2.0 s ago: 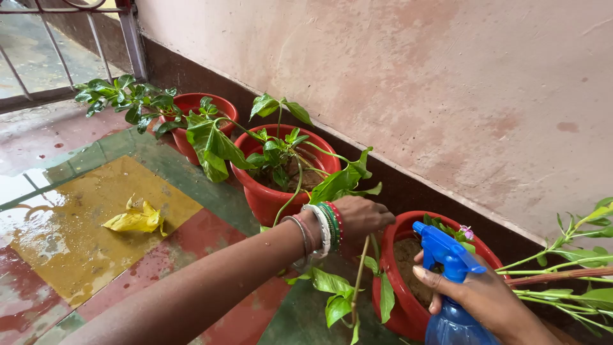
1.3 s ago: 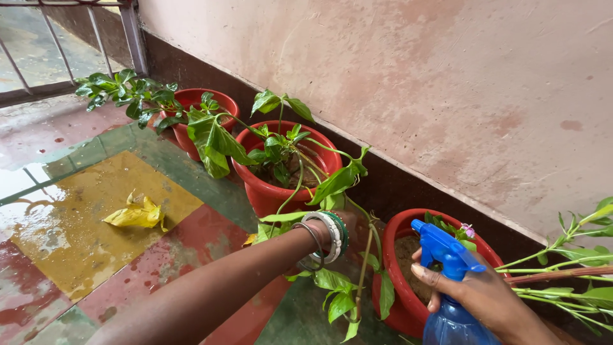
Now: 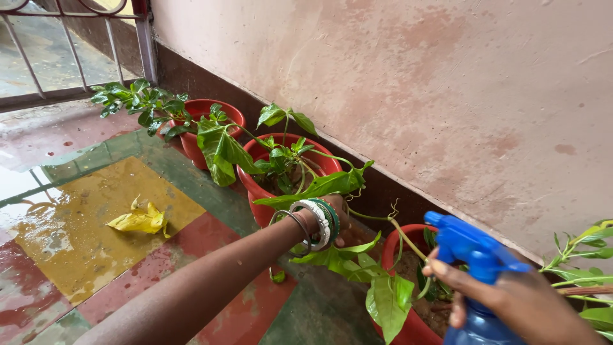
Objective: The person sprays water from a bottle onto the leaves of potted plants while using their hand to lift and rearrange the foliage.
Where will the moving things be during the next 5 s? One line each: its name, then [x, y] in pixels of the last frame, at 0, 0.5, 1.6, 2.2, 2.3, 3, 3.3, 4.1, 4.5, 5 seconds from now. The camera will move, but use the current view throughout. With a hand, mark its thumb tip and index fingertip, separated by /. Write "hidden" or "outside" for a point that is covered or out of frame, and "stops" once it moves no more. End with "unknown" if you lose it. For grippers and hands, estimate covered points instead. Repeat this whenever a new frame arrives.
blue spray bottle: [481, 289] [440, 285] [446, 289] [451, 294] [458, 293] [471, 291] [472, 290] [480, 288] [485, 284] [485, 282]
trailing vine with broad green leaves: [352, 225] [348, 225] [352, 229] [354, 227] [356, 225] [368, 213] stops
left hand: [345, 231]/[339, 230] [340, 226]/[335, 214] [334, 240]/[338, 236] [347, 236]/[345, 233] [350, 229]/[354, 221] [364, 210]/[359, 214] [363, 212]/[359, 213] [352, 207]/[369, 197] stops
right hand: [451, 284]/[432, 265] [398, 250]/[402, 245] [397, 245]/[406, 256] [408, 257]/[432, 282] [415, 255]/[436, 279] [436, 271]/[450, 289] [437, 268]/[453, 288] [441, 266]/[457, 290] [448, 257]/[463, 280] [447, 254]/[459, 280]

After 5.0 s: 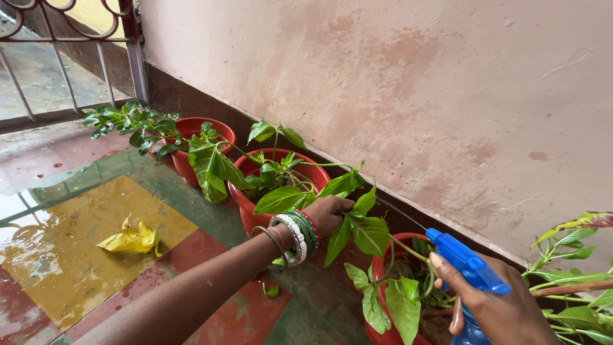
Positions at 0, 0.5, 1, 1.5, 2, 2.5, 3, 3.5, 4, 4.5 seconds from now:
blue spray bottle: [469, 285] [465, 287] [454, 293] [451, 299] [462, 296] [464, 296] [459, 297] [452, 298] [449, 301] [444, 309]
right hand: [434, 260]/[446, 284] [432, 270]/[440, 283] [415, 275]/[425, 278] [419, 292]/[437, 312] [432, 285]/[440, 295] [432, 283]/[438, 293] [427, 286]/[443, 305] [421, 290]/[446, 312] [415, 292]/[436, 314] [412, 303]/[431, 317]

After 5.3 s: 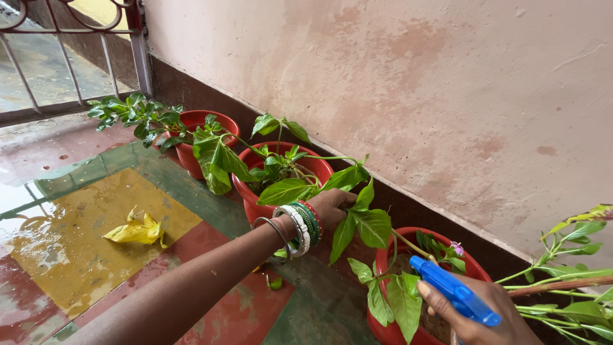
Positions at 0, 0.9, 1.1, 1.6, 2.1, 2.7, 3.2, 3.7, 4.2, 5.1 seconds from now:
blue spray bottle: [457, 296] [464, 295] [462, 297] [461, 294] [464, 284] [451, 290] [449, 290] [454, 290] [453, 292] [478, 286]
trailing vine with broad green leaves: [362, 216] [366, 232] [365, 218] [365, 215] [363, 216] [363, 214] [362, 217] stops
left hand: [350, 217]/[364, 208] [352, 228]/[363, 221] [353, 216]/[368, 181] [347, 193]/[353, 188] [341, 201]/[349, 205] [347, 197]/[353, 200] [351, 207]/[349, 200] [352, 206]/[351, 207] [347, 204]/[349, 209] [346, 204]/[347, 209]
right hand: [424, 288]/[435, 302] [431, 284]/[442, 305] [431, 289]/[445, 302] [428, 285]/[444, 303] [437, 271]/[442, 282] [419, 279]/[435, 285] [418, 282]/[427, 297] [424, 280]/[441, 300] [425, 282]/[440, 300] [447, 276]/[449, 273]

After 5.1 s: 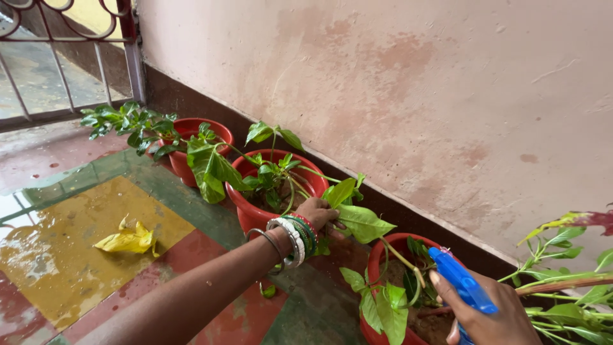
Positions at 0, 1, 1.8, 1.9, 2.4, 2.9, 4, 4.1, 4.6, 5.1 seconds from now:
blue spray bottle: [465, 290] [461, 309] [469, 303] [480, 306] [523, 322] [458, 328] [421, 315] [420, 317] [426, 320] [424, 321]
left hand: [338, 211]/[339, 216] [336, 209]/[340, 212] [335, 201]/[339, 205] [334, 200]/[339, 203] [337, 208]/[343, 211] [331, 210]/[338, 212] [329, 212]/[335, 214] [330, 213]/[337, 215] [337, 221]/[345, 222] [337, 221]/[345, 222]
right hand: [435, 281]/[438, 278] [429, 299]/[438, 253] [440, 305]/[451, 252] [451, 312]/[466, 247] outside/[488, 302] outside/[430, 301] outside/[405, 309] outside/[406, 301] [417, 335]/[409, 301] [422, 330]/[420, 288]

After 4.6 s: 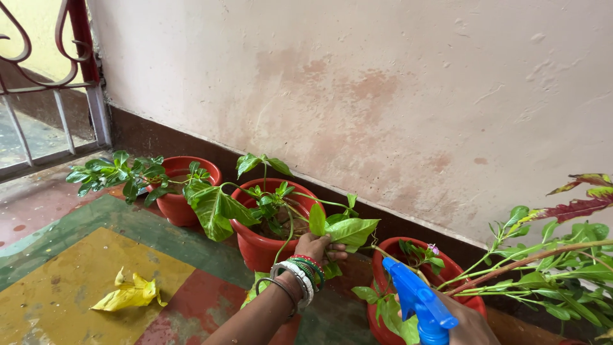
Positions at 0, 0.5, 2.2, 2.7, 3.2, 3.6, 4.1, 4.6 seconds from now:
blue spray bottle: [425, 305] [424, 306] hidden hidden [426, 305] [439, 306] [469, 310] [484, 322]
trailing vine with broad green leaves: [347, 240] [345, 241] [332, 239] [331, 228] [339, 242] [355, 254] [361, 253] [344, 267]
left hand: [328, 234]/[335, 233] [328, 234]/[335, 234] [314, 224]/[325, 212] [311, 219]/[309, 215] [316, 235]/[318, 232] [353, 276]/[360, 250] [360, 238]/[374, 239] [367, 289]/[358, 268]
right hand: [421, 319]/[408, 292] [425, 313]/[415, 279] unknown

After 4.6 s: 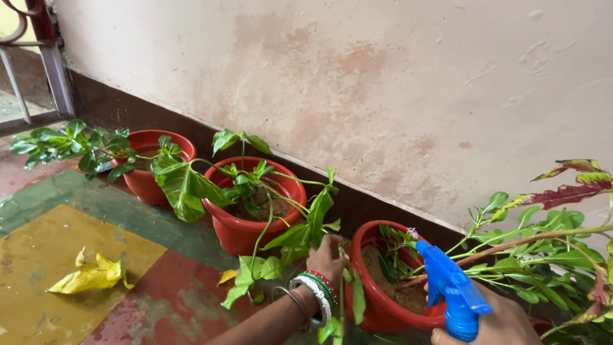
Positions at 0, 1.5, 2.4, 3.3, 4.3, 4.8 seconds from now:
blue spray bottle: [455, 292] [407, 293] [411, 296] [402, 305] [388, 310] [404, 299]
trailing vine with broad green leaves: [324, 240] [319, 236] [320, 224] [319, 218] stops
left hand: [346, 261]/[337, 241] [330, 253]/[330, 236] [333, 234]/[332, 219] [327, 215]/[329, 203] [334, 226]/[331, 205] [328, 226]/[330, 208]
right hand: [437, 333]/[432, 278] [400, 329]/[396, 283] [405, 338]/[394, 281] [401, 324]/[386, 306] [395, 326]/[384, 314] [406, 311]/[393, 298]

